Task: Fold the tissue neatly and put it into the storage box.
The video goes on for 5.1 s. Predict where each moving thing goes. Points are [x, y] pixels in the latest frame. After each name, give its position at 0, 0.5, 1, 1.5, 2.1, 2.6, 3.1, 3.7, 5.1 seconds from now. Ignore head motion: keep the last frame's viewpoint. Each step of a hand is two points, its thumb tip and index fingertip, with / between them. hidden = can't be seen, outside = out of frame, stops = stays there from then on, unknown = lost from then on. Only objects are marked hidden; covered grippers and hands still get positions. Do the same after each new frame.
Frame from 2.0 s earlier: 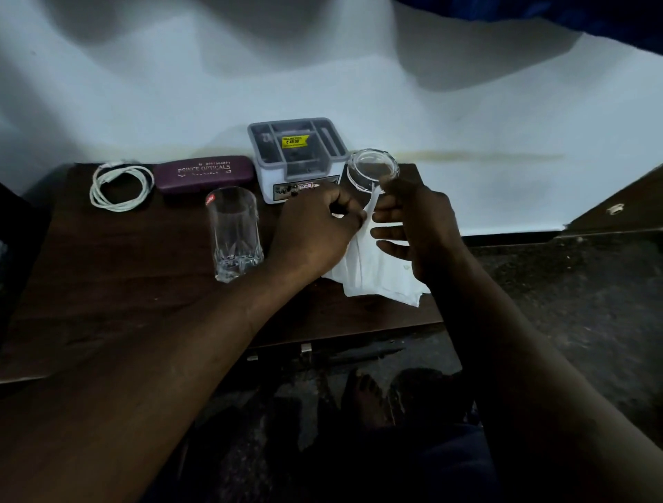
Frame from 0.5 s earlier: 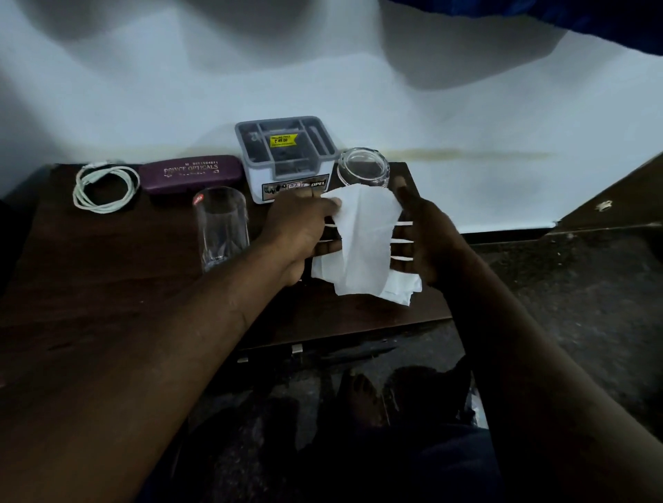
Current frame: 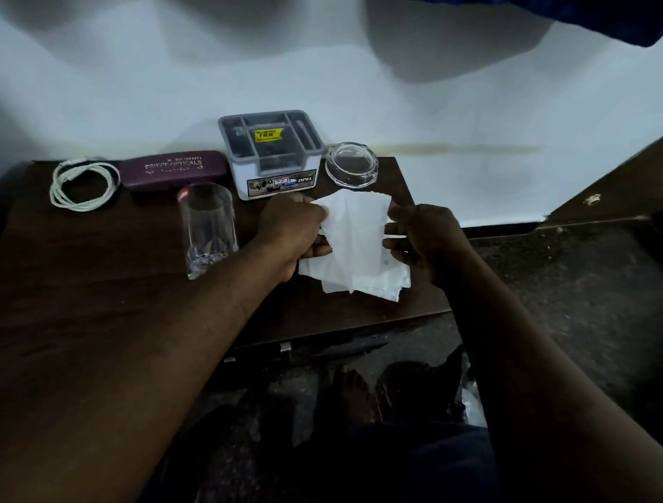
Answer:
white tissues: [354, 240] [352, 243] [352, 240] [362, 248] [361, 258] [367, 168] [365, 179] [351, 198] [339, 217]
left hand: [324, 209]/[326, 212] [345, 206]/[336, 221] [345, 218]/[342, 234] [329, 232]/[313, 217] [346, 243]/[328, 237] [339, 158]/[332, 137] [345, 176]/[333, 155] [343, 203]/[329, 189] [333, 171]/[327, 176]
right hand: [389, 204]/[386, 219] [363, 232]/[372, 244] [349, 222]/[362, 234] [384, 241]/[405, 251] [376, 255]/[394, 250] [385, 187]/[405, 170] [369, 193]/[381, 174] [360, 204]/[368, 190] [347, 212]/[351, 199]

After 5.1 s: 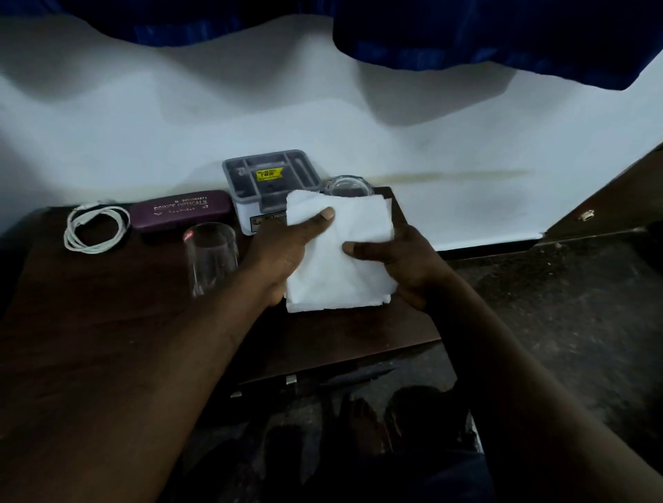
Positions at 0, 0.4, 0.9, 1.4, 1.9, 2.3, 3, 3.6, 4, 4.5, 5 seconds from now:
white tissues: [339, 251] [338, 237] [340, 233] [329, 217] [308, 202] [276, 205] [228, 190] [256, 170] [257, 155] [255, 105] [259, 112]
left hand: [331, 209]/[326, 213] [334, 215]/[326, 202] [334, 235]/[319, 220] [306, 211]/[305, 210] [276, 188]/[283, 201] [231, 185]/[249, 184] [217, 175]/[231, 177] [243, 195]/[246, 187] [234, 180]/[229, 170] [243, 136]/[224, 149] [256, 141]/[236, 144]
right hand: [346, 246]/[349, 233] [344, 237]/[354, 210] [341, 243]/[351, 226] [341, 222]/[345, 206] [336, 213]/[337, 200] [321, 200]/[309, 196] [271, 240]/[256, 224] [276, 192]/[282, 189] [264, 189]/[269, 179] [261, 141]/[278, 144] [269, 145]/[281, 142]

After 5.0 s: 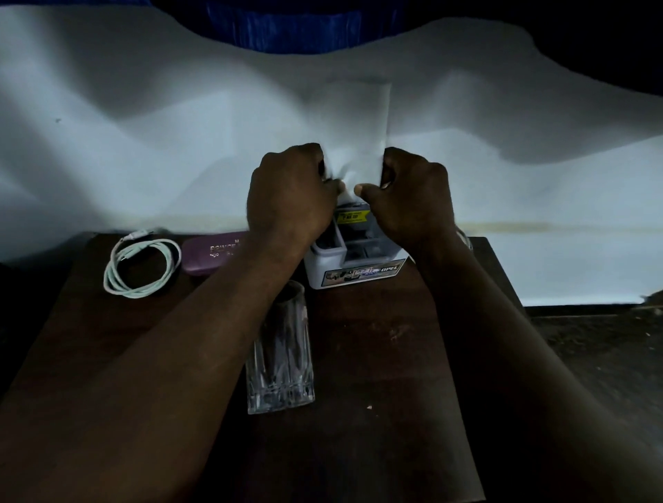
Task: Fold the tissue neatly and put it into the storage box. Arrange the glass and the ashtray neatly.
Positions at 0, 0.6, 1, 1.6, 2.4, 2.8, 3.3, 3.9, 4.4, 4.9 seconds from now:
white tissues: [353, 142] [360, 158] [360, 167] [355, 169] [354, 177] stops
round glass ashtray: [456, 242] [456, 242] [456, 242] [456, 242] [456, 242] [456, 242] [443, 248] [456, 249] [446, 255] [451, 268]
left hand: [344, 177]/[320, 180] [346, 172]/[327, 172] [344, 168]/[324, 179] [343, 175]/[324, 171] [305, 357]/[279, 315] [390, 354]/[401, 285] [418, 319]/[421, 263] [423, 315]/[414, 252] [421, 314]/[415, 246] [405, 333]/[404, 275]
right hand: [358, 183]/[374, 180] [365, 187]/[387, 191] [369, 184]/[390, 193] [365, 184]/[382, 183] [370, 368]/[395, 359] [426, 319]/[437, 299] [413, 252]/[464, 217] [459, 219]/[447, 253] [472, 260]/[465, 263] [462, 277]/[473, 280]

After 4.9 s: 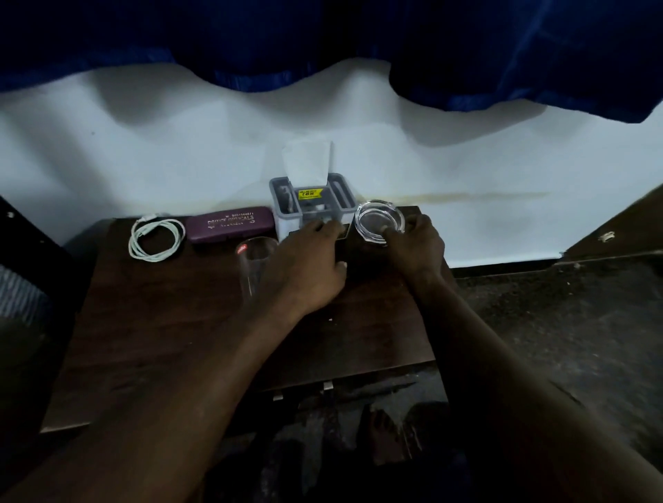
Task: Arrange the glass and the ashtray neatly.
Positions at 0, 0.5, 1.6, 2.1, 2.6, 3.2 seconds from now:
clear drinking glass: [257, 270] [268, 284] [399, 214] [393, 199] stops
left hand: [345, 259]/[344, 224] [295, 291]/[258, 232] [375, 204]/[391, 231] [384, 232]/[396, 218] [389, 233]/[401, 218] [388, 243]/[405, 224]
right hand: [387, 227]/[396, 229] [300, 295]/[314, 280] [383, 225]/[414, 204] [384, 202]/[412, 183] [378, 203]/[405, 179] [380, 222]/[408, 191]

